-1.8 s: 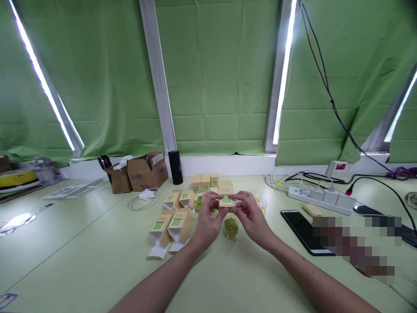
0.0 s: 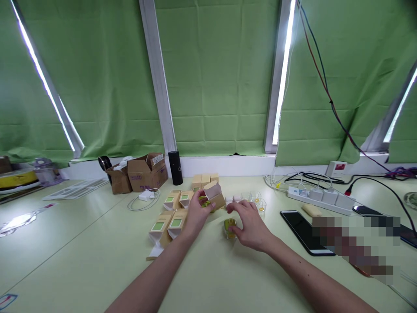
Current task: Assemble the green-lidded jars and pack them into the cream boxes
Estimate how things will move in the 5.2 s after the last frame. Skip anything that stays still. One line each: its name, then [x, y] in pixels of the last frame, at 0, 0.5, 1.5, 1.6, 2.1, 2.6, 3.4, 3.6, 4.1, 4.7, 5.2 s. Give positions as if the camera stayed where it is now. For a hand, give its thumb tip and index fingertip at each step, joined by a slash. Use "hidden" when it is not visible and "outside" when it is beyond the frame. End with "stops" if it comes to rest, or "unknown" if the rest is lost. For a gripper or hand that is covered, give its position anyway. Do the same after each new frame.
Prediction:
cream cardboard box: [215, 197] [224, 215] [224, 217] [225, 218] [229, 221] [230, 226] stops
clear jar with green lid: [229, 229] [238, 219] [238, 220] [238, 219] [239, 196] [229, 205] [231, 210] [231, 213] [228, 218] stops
left hand: [216, 203]/[209, 193] [218, 220]/[219, 207] [217, 203]/[220, 199] [217, 204]/[220, 198] [216, 214]/[224, 199] [217, 217]/[228, 201] stops
right hand: [233, 227]/[228, 215] [240, 222]/[236, 210] [242, 224]/[236, 214] [243, 222]/[237, 213] [244, 196]/[246, 189] [236, 207]/[235, 197] [236, 213]/[234, 205] [235, 218]/[233, 210] [234, 216]/[232, 218] [232, 216]/[231, 219] [241, 205]/[236, 206]

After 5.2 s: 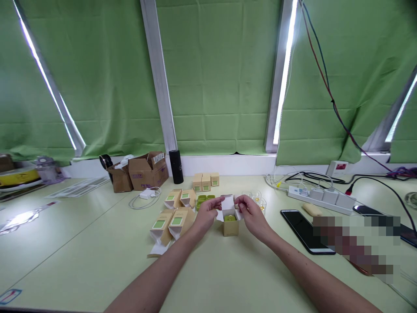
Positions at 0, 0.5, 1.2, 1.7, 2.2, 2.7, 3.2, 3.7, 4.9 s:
left hand: [216, 216]/[225, 198] [216, 214]/[226, 199] [226, 213]/[225, 201] [227, 215]/[225, 202] [227, 215]/[225, 202] [227, 215]/[220, 200] [228, 215]/[226, 212] [227, 214]/[227, 212] [222, 221]/[225, 223]
right hand: [241, 204]/[236, 205] [241, 207]/[238, 201] [242, 213]/[238, 202] [239, 212]/[238, 203] [232, 213]/[236, 205] [231, 214]/[234, 207] [232, 215]/[234, 207] [238, 213]/[237, 211] [241, 220]/[239, 220]

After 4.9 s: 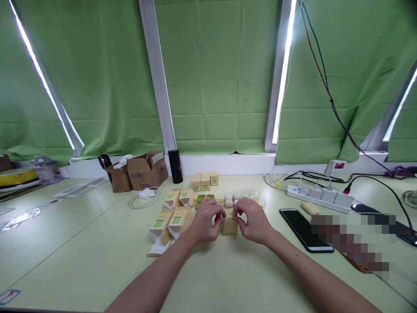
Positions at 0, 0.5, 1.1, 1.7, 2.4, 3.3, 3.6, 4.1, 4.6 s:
cream cardboard box: [229, 223] [229, 223] [229, 222] [229, 220] [228, 218] [233, 217] [231, 214] [219, 179] [219, 183]
left hand: [221, 220]/[225, 222] [221, 222]/[224, 223] [214, 211]/[223, 206] [212, 211]/[221, 208] [215, 213]/[221, 216] [229, 224]/[237, 204] [227, 217]/[236, 202] [216, 182]/[220, 172] [216, 185]/[221, 179]
right hand: [241, 219]/[238, 219] [240, 219]/[238, 219] [241, 221]/[238, 214] [242, 213]/[238, 204] [241, 214]/[236, 205] [242, 223]/[240, 221] stops

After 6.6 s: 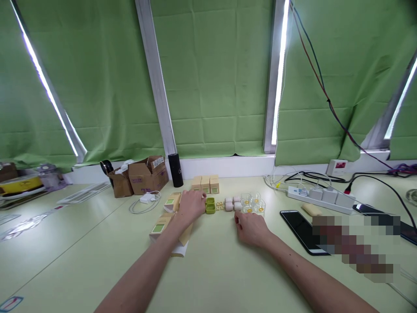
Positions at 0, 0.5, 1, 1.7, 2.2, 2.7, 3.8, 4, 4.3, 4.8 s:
square green lid: [210, 209] [210, 209] [211, 211] [225, 209] [227, 205] [226, 206] [227, 206] [227, 208] [225, 211] [212, 198]
left hand: [203, 197]/[205, 199] [206, 214]/[205, 219] [206, 213]/[207, 220] [213, 219]/[218, 224] [217, 214]/[220, 205] [220, 210]/[221, 204] [220, 212]/[219, 215] [220, 214]/[220, 204] [222, 217]/[229, 204] [216, 204]/[211, 191]
right hand: [241, 225]/[239, 224] [241, 226]/[239, 225] [239, 226]/[238, 224] [233, 218]/[231, 202] [232, 213]/[235, 198] [231, 214]/[232, 201] [229, 210]/[229, 202] [229, 210]/[228, 202] [227, 212]/[227, 203] [231, 213]/[228, 209]

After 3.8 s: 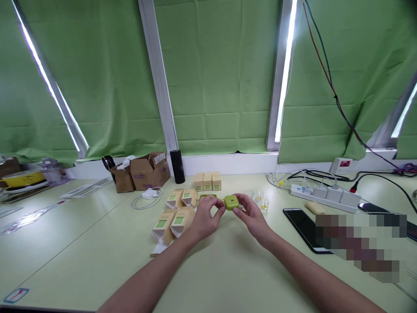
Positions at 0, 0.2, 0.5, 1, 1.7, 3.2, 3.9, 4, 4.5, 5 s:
square green lid: [231, 203] [231, 204] [229, 208] [216, 194] [217, 195] [226, 203] [228, 205] [229, 205] [230, 208] [229, 210]
left hand: [224, 208]/[223, 212] [224, 210]/[224, 200] [226, 214]/[233, 201] [219, 200]/[214, 187] [220, 205]/[213, 190] [228, 213]/[224, 197] [230, 215]/[226, 199] [230, 215]/[227, 199] [232, 218]/[230, 201] [233, 219]/[231, 203]
right hand: [234, 207]/[233, 198] [234, 207]/[232, 199] [231, 209]/[231, 200] [235, 210]/[232, 206] [225, 204]/[221, 202] [237, 202]/[237, 204] [238, 205]/[239, 204] [238, 206]/[239, 206] [240, 209]/[233, 207] [240, 210]/[234, 208]

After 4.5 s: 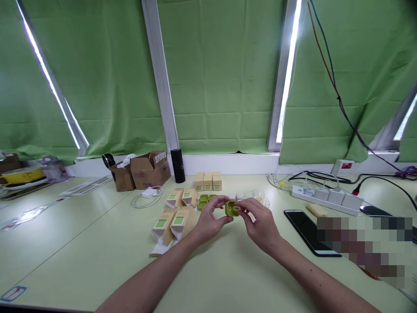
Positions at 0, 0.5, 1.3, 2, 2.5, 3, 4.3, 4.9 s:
left hand: [233, 219]/[231, 202] [234, 220]/[233, 203] [236, 224]/[236, 205] [235, 223]/[236, 206] [233, 218]/[232, 200] [226, 207]/[227, 206] [231, 209]/[228, 212] [230, 208]/[227, 211]

